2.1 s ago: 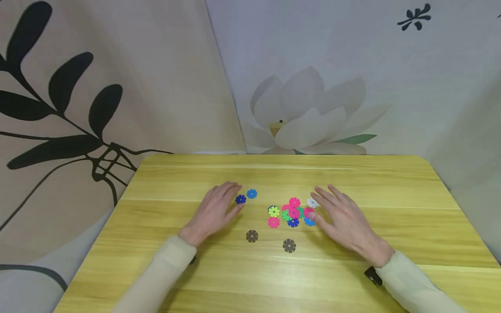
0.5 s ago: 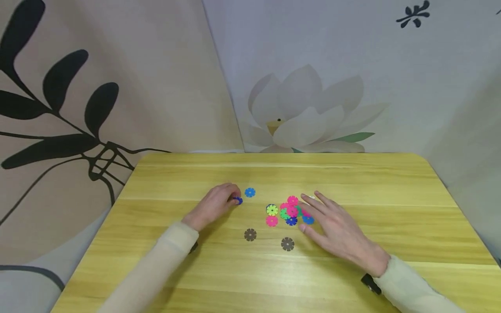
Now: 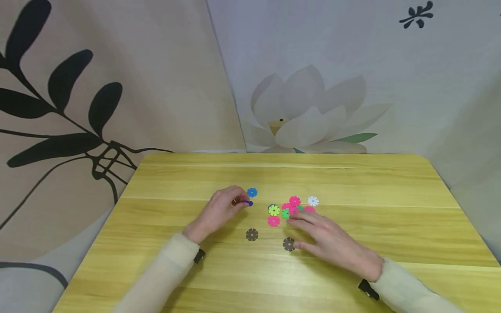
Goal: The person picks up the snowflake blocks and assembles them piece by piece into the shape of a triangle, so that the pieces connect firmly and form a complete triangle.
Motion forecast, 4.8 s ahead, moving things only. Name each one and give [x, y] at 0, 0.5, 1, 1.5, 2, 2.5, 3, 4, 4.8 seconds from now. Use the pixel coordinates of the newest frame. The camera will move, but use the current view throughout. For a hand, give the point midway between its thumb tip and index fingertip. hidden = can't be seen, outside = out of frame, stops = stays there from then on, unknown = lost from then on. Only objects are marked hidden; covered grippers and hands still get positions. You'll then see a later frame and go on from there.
dark blue snowflake block: [248, 203] [254, 208] [258, 210] [264, 212] [269, 217] [274, 221] [275, 223] [277, 223] [274, 218]
brown snowflake block: [289, 244] [289, 244] [290, 245] [291, 237] [292, 226] [289, 222] [286, 223] [284, 223] [282, 217]
left hand: [244, 204] [250, 208] [253, 211] [259, 213] [264, 217] [269, 222] [269, 224] [272, 225] [268, 221]
right hand: [286, 232] [281, 244] [284, 246] [286, 237] [287, 227] [284, 220] [282, 222] [279, 221] [281, 215]

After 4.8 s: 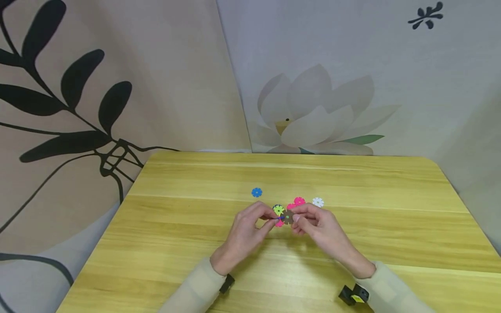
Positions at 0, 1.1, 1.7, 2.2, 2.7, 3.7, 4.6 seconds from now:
dark blue snowflake block: [279, 218] [275, 223] [267, 216] stops
brown snowflake block: [287, 217] [285, 222] [278, 215] stops
right hand: [286, 215] [286, 221] [300, 213] [297, 211] [293, 213] stops

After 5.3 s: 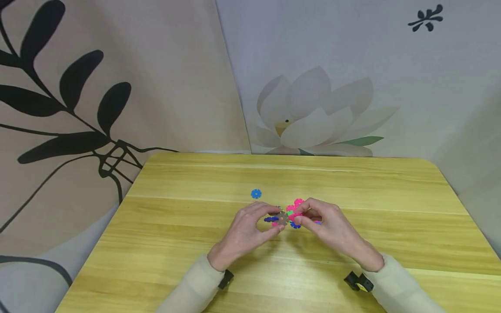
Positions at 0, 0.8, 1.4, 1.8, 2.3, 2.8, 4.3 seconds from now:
dark blue snowflake block: [271, 219] [269, 220] [272, 217] [271, 215] [270, 213] [271, 212] [261, 216]
brown snowflake block: [283, 219] [281, 220] [284, 217] [283, 215] [282, 213] [281, 212] [271, 215]
pink snowflake block: [295, 217] [291, 218] [293, 216] [292, 214] [292, 212] [291, 210] [281, 215]
right hand: [289, 219] [287, 221] [288, 219] [290, 217] [288, 218] [290, 215] [309, 211]

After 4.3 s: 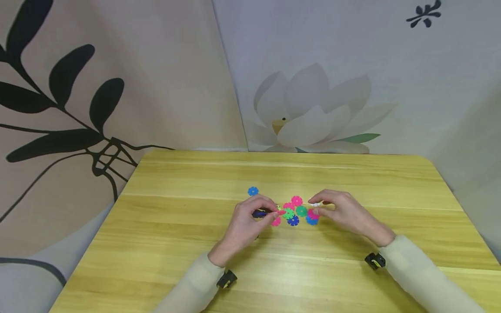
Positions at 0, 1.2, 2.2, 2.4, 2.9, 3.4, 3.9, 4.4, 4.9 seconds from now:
magenta snowflake block: [313, 214] [314, 213] [312, 215] [310, 217] [304, 221] [298, 221] [296, 218] [295, 220] [291, 220]
right hand: [307, 208] [307, 217] [305, 214] [302, 219] [297, 222] [292, 220] [289, 214] [288, 215] [282, 215]

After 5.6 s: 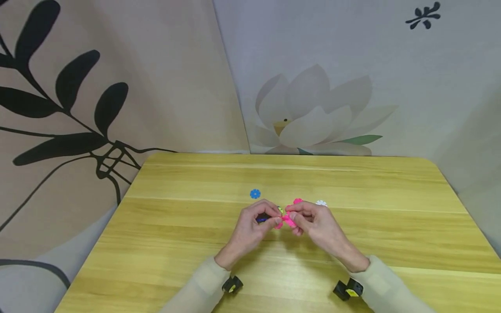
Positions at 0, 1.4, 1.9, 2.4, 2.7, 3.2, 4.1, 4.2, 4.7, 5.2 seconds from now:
white snowflake block: [322, 203] [322, 203] [322, 203] [320, 205] [320, 204] [324, 204] [325, 208] [324, 209] [320, 212] [316, 213]
right hand: [284, 215] [304, 205] [310, 202] [311, 203] [311, 205] [315, 206] [317, 207] [317, 208] [314, 213] [309, 214]

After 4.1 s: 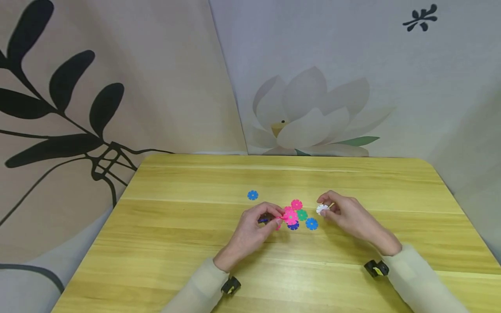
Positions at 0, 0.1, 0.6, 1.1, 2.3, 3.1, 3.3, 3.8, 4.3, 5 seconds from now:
dark blue snowflake block: [264, 220] [264, 220] [264, 220] [263, 220] [265, 221] [262, 219] [262, 216] [264, 198] [277, 177] [278, 176]
brown snowflake block: hidden hidden hidden hidden hidden hidden hidden [272, 205] [280, 188] [279, 186]
pink snowflake block: [283, 218] [283, 218] [283, 219] [283, 219] [285, 220] [281, 219] [278, 217] [280, 209] [283, 196] [280, 196]
magenta snowflake block: [290, 217] [291, 217] [291, 218] [292, 218] [292, 220] [287, 221] [285, 220] [287, 215] [286, 207] [281, 206]
white snowflake block: [323, 210] [321, 210] [318, 214] [313, 215] [305, 217] [296, 219] [293, 219] [294, 219] [289, 216] [282, 215]
left hand: [277, 220] [278, 220] [279, 221] [278, 220] [280, 221] [274, 222] [275, 218] [254, 188] [271, 209] [275, 213]
right hand: [314, 208] [314, 209] [311, 214] [307, 215] [299, 221] [291, 223] [290, 222] [290, 222] [287, 216] [286, 213]

